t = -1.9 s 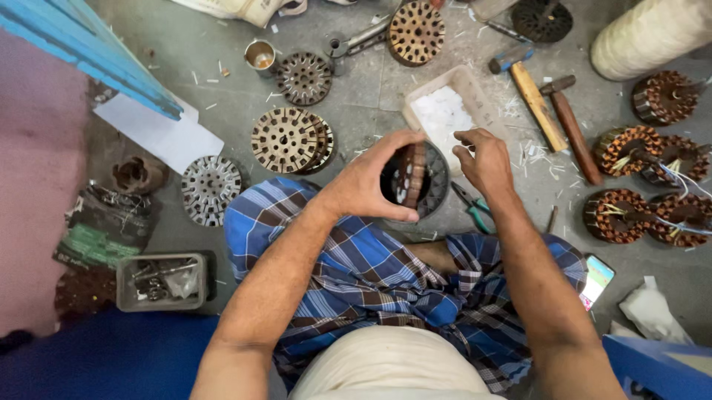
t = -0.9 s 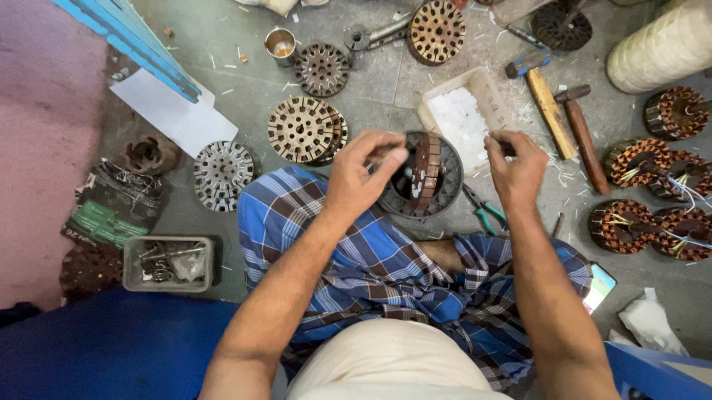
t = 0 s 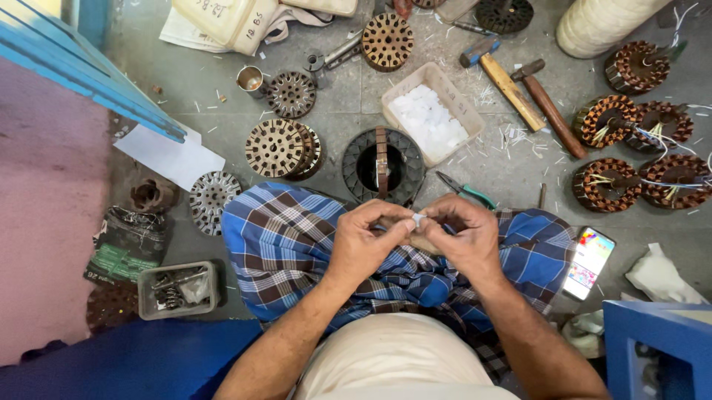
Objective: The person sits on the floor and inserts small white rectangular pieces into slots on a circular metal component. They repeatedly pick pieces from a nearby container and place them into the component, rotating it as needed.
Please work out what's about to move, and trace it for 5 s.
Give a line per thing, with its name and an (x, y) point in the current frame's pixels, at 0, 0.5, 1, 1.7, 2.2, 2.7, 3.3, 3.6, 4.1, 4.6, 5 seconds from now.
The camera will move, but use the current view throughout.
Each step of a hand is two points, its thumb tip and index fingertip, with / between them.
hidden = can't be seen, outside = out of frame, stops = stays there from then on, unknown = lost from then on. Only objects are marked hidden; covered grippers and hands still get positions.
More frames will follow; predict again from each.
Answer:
small white insulation piece: (417, 220) (405, 220) (392, 157) (388, 167) (386, 167) (390, 166) (387, 170) hidden hidden hidden hidden
left hand: (407, 225)/(408, 217) (401, 217)/(397, 212) (396, 212)/(383, 123) (390, 211)/(385, 133) (390, 215)/(385, 134) (372, 170)/(371, 136) (377, 174)/(378, 166) (386, 188)/(377, 166) (380, 188)/(369, 162) (392, 204)/(384, 122) (386, 208)/(383, 130)
right hand: (426, 224)/(428, 217) (411, 233)/(409, 211) (399, 160)/(397, 153) (394, 170)/(392, 162) (394, 169)/(393, 161) (401, 168)/(397, 158) (395, 167)/(395, 161) (395, 174)/(395, 166) (393, 177)/(388, 163) (441, 144)/(440, 127) (441, 140)/(446, 134)

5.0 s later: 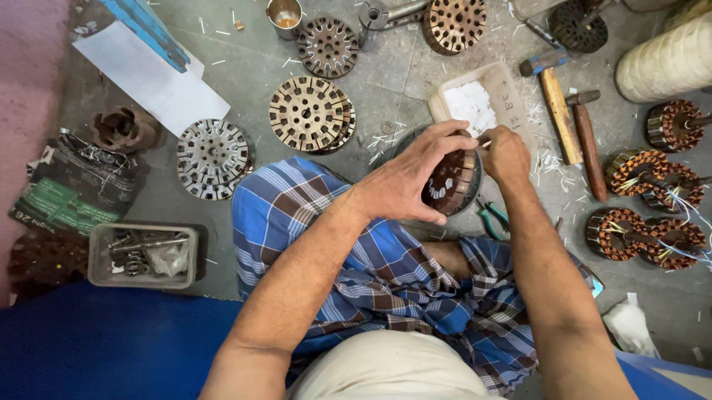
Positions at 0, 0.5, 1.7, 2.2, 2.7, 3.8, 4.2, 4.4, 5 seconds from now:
brown slotted circular stator core: (451, 181) (455, 173) (467, 173) (470, 171) (459, 174) (453, 175) (456, 173) stops
small white insulation piece: (485, 143) (510, 135) (474, 249) (461, 165) (456, 168) hidden hidden hidden hidden
left hand: (439, 225)/(472, 143) (462, 192)/(460, 125) (471, 243)/(463, 240) (452, 177)/(455, 159) (449, 178)/(453, 162) (452, 178)/(456, 163) (463, 198)/(458, 173) (464, 199)/(457, 172) (464, 221)/(460, 129)
right hand: (477, 146)/(482, 140) (508, 146)/(513, 133) (478, 267)/(487, 239) (471, 172)/(468, 160) (463, 175)/(462, 166) (468, 177)/(468, 167) (469, 185)/(471, 176) (468, 185)/(472, 176) (498, 152)/(501, 137)

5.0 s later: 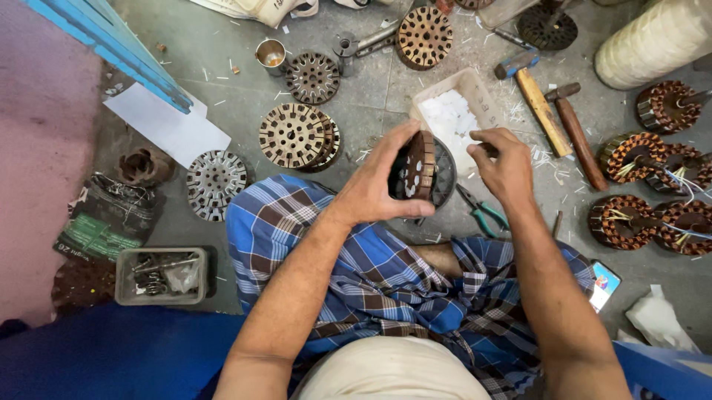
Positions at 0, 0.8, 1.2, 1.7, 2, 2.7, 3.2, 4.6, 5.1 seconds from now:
small white insulation piece: hidden hidden (483, 130) (461, 231) (451, 237) (441, 253) (444, 216) (438, 173) hidden
left hand: (427, 214)/(413, 129) (429, 223)/(424, 136) (401, 176)/(395, 155) (443, 242)/(447, 239) (440, 242)/(442, 237) (444, 256)/(439, 254) (424, 220)/(422, 217) (417, 178)/(421, 164) (417, 176)/(419, 163)
right hand: (469, 151)/(470, 137) (466, 142)/(472, 129) (479, 141)/(487, 120) (465, 253)/(464, 244) (463, 248)/(466, 230) (445, 252)/(449, 245) (450, 223)/(449, 212) (448, 177)/(447, 164) (439, 176)/(439, 169)

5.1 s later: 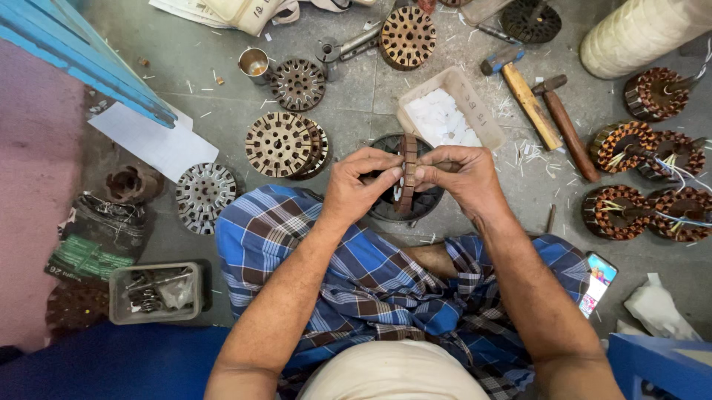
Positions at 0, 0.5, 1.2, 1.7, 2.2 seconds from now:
left hand: (398, 173)/(399, 160) (410, 191)/(399, 166) (404, 184)/(391, 155) (405, 221)/(406, 137) (406, 231)/(405, 136)
right hand: (421, 171)/(421, 164) (423, 177)/(423, 170) (433, 171)/(434, 155) (446, 151)/(440, 138) (441, 152)/(438, 140)

